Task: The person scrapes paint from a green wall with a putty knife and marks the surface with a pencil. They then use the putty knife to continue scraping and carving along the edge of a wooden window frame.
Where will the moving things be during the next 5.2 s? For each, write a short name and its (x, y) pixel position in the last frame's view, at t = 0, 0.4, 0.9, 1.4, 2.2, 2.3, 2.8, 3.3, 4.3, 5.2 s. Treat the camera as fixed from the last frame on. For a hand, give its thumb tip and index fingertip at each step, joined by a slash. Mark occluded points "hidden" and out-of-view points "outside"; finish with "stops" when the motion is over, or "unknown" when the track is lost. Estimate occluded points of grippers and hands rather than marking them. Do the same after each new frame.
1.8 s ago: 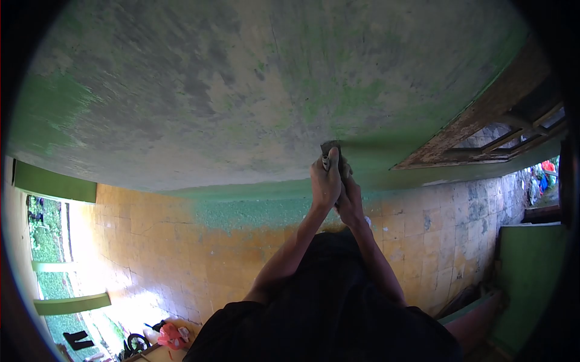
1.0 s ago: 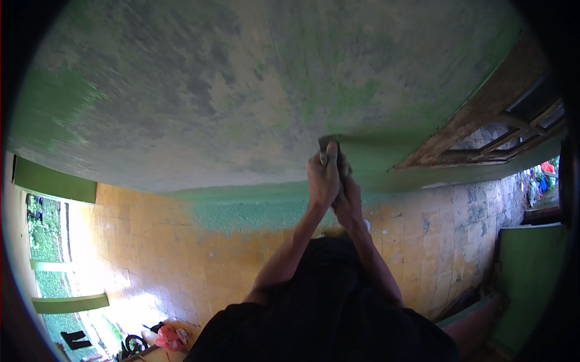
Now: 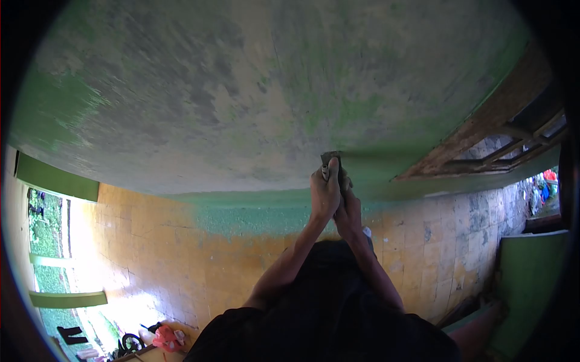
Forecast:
metal putty knife with dark handle: (339, 172) (339, 167) (339, 172) (339, 174) (338, 166) (337, 172) (339, 164) (340, 169) (371, 208) (348, 199)
small whitish pencil-like tool: (324, 174) (325, 171) (324, 175) (327, 175) (322, 169) (323, 175) (323, 166) (325, 171) (303, 225) (325, 207)
left hand: (334, 157)/(341, 177) (333, 155)/(341, 176) (333, 157)/(341, 177) (336, 157)/(342, 177) (332, 153)/(339, 175) (331, 159)/(338, 180) (333, 148)/(341, 171) (334, 155)/(343, 178) (306, 223)/(303, 224) (331, 202)/(331, 203)
right hand: (334, 192)/(333, 180) (335, 190)/(332, 179) (336, 193)/(334, 179) (337, 193)/(334, 178) (334, 189)/(330, 181) (333, 195)/(328, 188) (333, 189)/(332, 173) (335, 192)/(332, 180) (372, 215)/(371, 213) (348, 213)/(351, 202)

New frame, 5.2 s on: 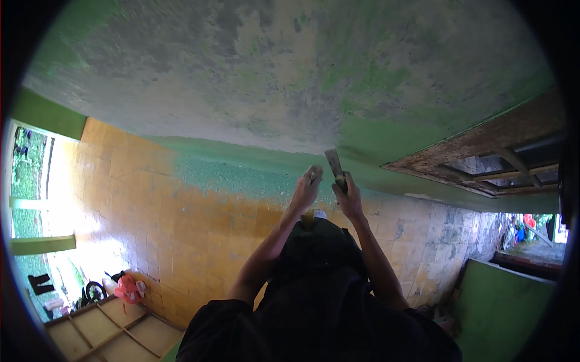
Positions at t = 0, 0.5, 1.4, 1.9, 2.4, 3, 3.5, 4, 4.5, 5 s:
metal putty knife with dark handle: (337, 171) (338, 150) (353, 169) (360, 167) (349, 164) (381, 154) (386, 150) (386, 150) stops
small whitish pencil-like tool: (313, 173) (326, 150) (327, 170) (357, 170) (343, 163) (378, 172) (384, 172) (383, 171) (385, 168) hidden
left hand: (321, 170)/(320, 171) (335, 139)/(339, 153) (334, 164)/(321, 154) (366, 163)/(343, 144) (355, 157)/(334, 143) (391, 165)/(367, 128) (395, 162)/(371, 122) stops
right hand: (335, 185)/(340, 174) (330, 163)/(334, 153) (357, 186)/(358, 167) (367, 180)/(365, 167) (358, 176)/(354, 167) (388, 182)/(382, 163) (396, 176)/(388, 157) (395, 180)/(388, 161) (396, 174)/(389, 157) (394, 172)/(389, 155)

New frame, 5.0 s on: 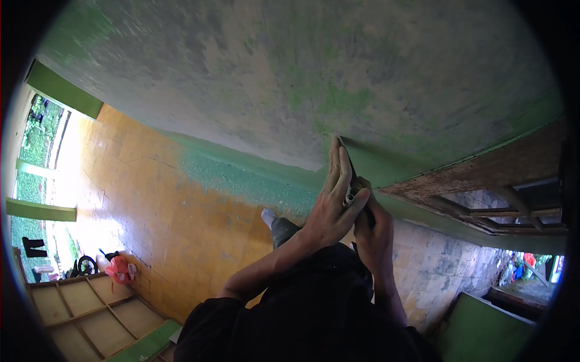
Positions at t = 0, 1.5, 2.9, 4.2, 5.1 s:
metal putty knife with dark handle: (353, 176) (332, 172) (343, 173) (353, 179) (326, 168)
small whitish pencil-like tool: hidden hidden (333, 195) hidden (321, 185)
right hand: (362, 203)/(361, 184) (336, 203)/(336, 181) (351, 202)/(352, 178) (357, 200)/(356, 175) (340, 197)/(341, 172)

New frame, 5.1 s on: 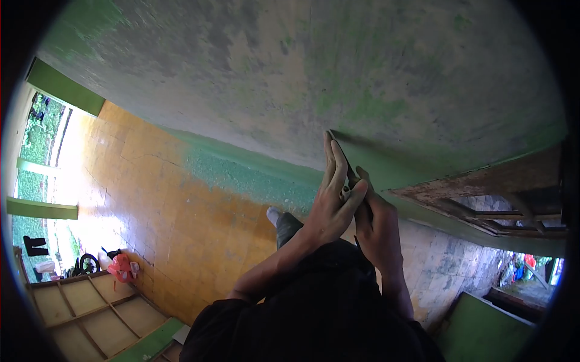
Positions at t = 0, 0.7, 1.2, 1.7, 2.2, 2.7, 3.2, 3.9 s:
metal putty knife with dark handle: (351, 173) (373, 175) (379, 180) (385, 180) (380, 179) (374, 173) (357, 170) (361, 174)
small whitish pencil-like tool: (345, 190) (360, 201) (367, 203) (377, 204) (366, 200) (354, 196) (343, 192) (350, 196)
left hand: (364, 182)/(336, 138) (381, 193)/(361, 143) (387, 197)/(368, 147) (394, 191)/(367, 142) unknown
right hand: (364, 202)/(364, 177) (378, 202)/(380, 176) (385, 212)/(386, 187) (388, 203)/(389, 178) (386, 203)/(386, 180) (383, 201)/(382, 176) (370, 201)/(369, 175) (367, 198)/(369, 174)

